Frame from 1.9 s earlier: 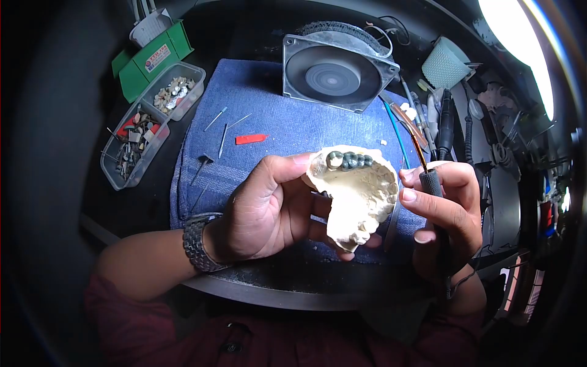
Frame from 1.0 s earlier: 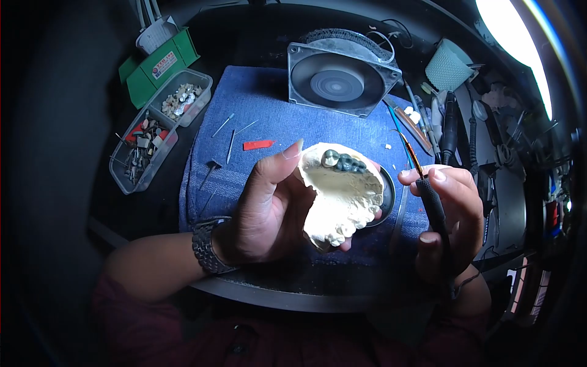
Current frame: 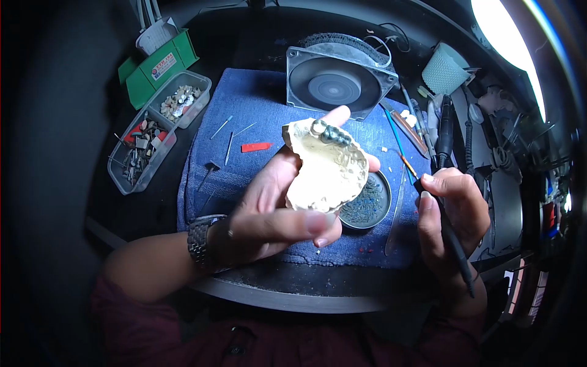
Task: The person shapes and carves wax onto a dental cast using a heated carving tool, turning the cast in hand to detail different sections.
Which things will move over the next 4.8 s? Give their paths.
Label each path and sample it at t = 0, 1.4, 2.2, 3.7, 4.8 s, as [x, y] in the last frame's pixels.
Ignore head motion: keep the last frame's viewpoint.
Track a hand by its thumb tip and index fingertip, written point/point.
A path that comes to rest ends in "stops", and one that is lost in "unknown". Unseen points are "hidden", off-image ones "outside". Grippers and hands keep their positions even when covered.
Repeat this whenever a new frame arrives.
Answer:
plaster dental cast with dark wax teeth: [326, 167] [310, 169] [302, 176] [313, 184] [307, 169]
electric wax carving pen with black handle: [438, 217] [434, 229] [410, 236] [397, 259] [417, 218]
left hand: [323, 198]/[332, 119] [273, 127]/[346, 150] [261, 126]/[342, 139] [281, 126]/[344, 140] [276, 124]/[328, 127]
right hand: [421, 198]/[427, 183] [408, 232]/[432, 196] [387, 213]/[395, 216] [377, 272]/[387, 243] [401, 258]/[422, 196]

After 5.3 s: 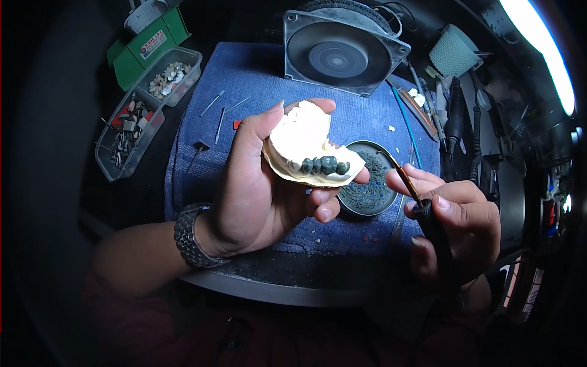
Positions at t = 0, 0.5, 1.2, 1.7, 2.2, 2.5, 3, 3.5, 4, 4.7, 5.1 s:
plaster dental cast with dark wax teeth: [306, 149] [312, 154] [314, 161] [314, 168] [312, 168] [313, 167] [313, 168] [314, 167] [312, 166] [312, 166] [297, 154]
electric wax carving pen with black handle: [430, 225] [429, 233] [418, 243] [410, 263] [405, 265] [405, 264] [402, 264] [402, 264] [402, 263] [407, 265] [450, 212]
left hand: [270, 95]/[332, 103] [276, 99]/[343, 119] [279, 101]/[350, 130] [257, 89]/[355, 96] [255, 91]/[353, 98] [262, 92]/[354, 100] [261, 91]/[355, 103] [264, 92]/[355, 103] [266, 94]/[353, 105] [263, 93]/[354, 102] [238, 85]/[341, 90]
right hand: [410, 250]/[435, 196] [409, 261]/[435, 208] [391, 264]/[415, 217] [404, 266]/[403, 259] [401, 261]/[409, 260] [400, 259]/[397, 265] [398, 259]/[397, 262] [396, 261]/[396, 260] [397, 260]/[399, 258] [405, 263]/[402, 260] [428, 185]/[437, 181]

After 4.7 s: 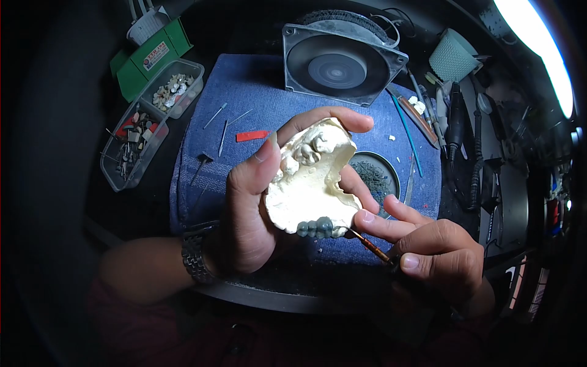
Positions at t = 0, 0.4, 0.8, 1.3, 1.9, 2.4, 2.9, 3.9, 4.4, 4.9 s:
plaster dental cast with dark wax teeth: [310, 181] [297, 168] [298, 172] [311, 185] [326, 193] [303, 157] [334, 192] [331, 193] [327, 191] [305, 168]
electric wax carving pen with black handle: [404, 274] [448, 220] [435, 223] [475, 221] [390, 291] [428, 259] [421, 263] [420, 263] [419, 263] [451, 233]
left hand: [261, 114]/[352, 116] [238, 103]/[339, 104] [243, 105]/[353, 129] [257, 118]/[363, 185] [277, 140]/[365, 179] [233, 116]/[311, 77] [267, 179]/[320, 121] [257, 176]/[323, 123] [250, 159]/[321, 121] [245, 119]/[308, 99]
right hand: [402, 272]/[399, 269] [426, 194]/[435, 190] [410, 198]/[424, 206] [473, 258]/[487, 179] [384, 291]/[381, 283] [394, 287]/[433, 247] [403, 273]/[430, 263] [403, 273]/[430, 260] [403, 271]/[429, 260] [417, 236]/[449, 212]

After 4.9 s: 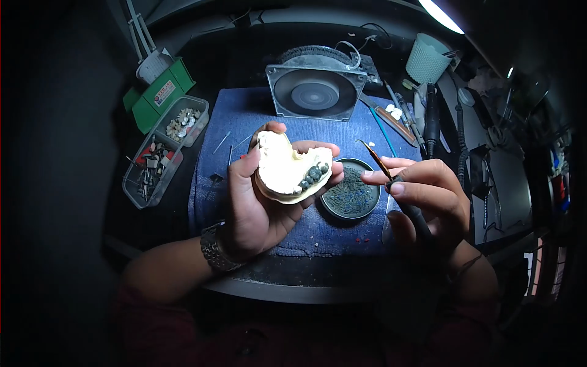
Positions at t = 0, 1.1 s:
plaster dental cast with dark wax teeth: [288, 172] [282, 206]
electric wax carving pen with black handle: [406, 205] [433, 236]
left hand: [243, 141]/[286, 122] [282, 182]/[276, 173]
right hand: [381, 213]/[393, 186] [416, 224]/[440, 246]

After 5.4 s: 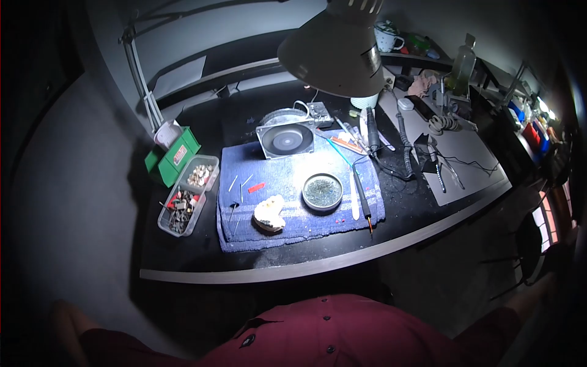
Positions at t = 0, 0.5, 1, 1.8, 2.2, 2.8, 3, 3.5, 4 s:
plaster dental cast with dark wax teeth: [269, 215] [269, 215] [269, 215] [269, 215] [269, 214] [255, 178] [265, 162] [273, 167] [271, 174]
electric wax carving pen with black handle: [362, 198] [362, 198] [362, 198] [362, 198] [365, 200] [368, 140] [345, 146] [358, 184] [355, 187]

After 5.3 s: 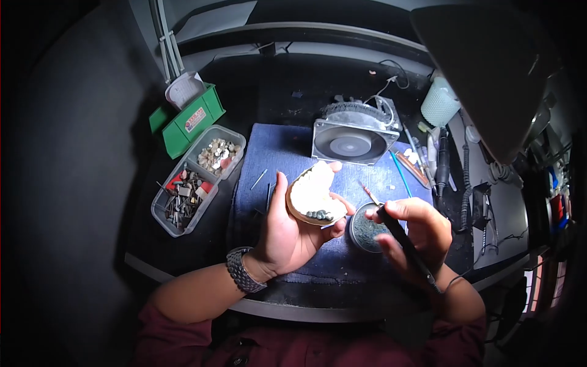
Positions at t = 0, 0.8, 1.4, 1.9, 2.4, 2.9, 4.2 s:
plaster dental cast with dark wax teeth: [314, 195] [314, 206] [316, 208] [317, 208] [317, 208] [319, 208] [333, 217]
electric wax carving pen with black handle: [400, 236] [379, 261] [372, 263] [367, 263] [366, 262] [365, 262] [369, 249]
left hand: [277, 169]/[334, 168] [277, 179]/[343, 187] [281, 175]/[346, 183] [280, 173]/[350, 185] [280, 171]/[351, 185] [280, 172]/[350, 185] [310, 185]/[359, 213]
right hand: [379, 235]/[390, 209] [369, 271]/[373, 251] [362, 272]/[366, 250] [361, 275]/[362, 251] unknown

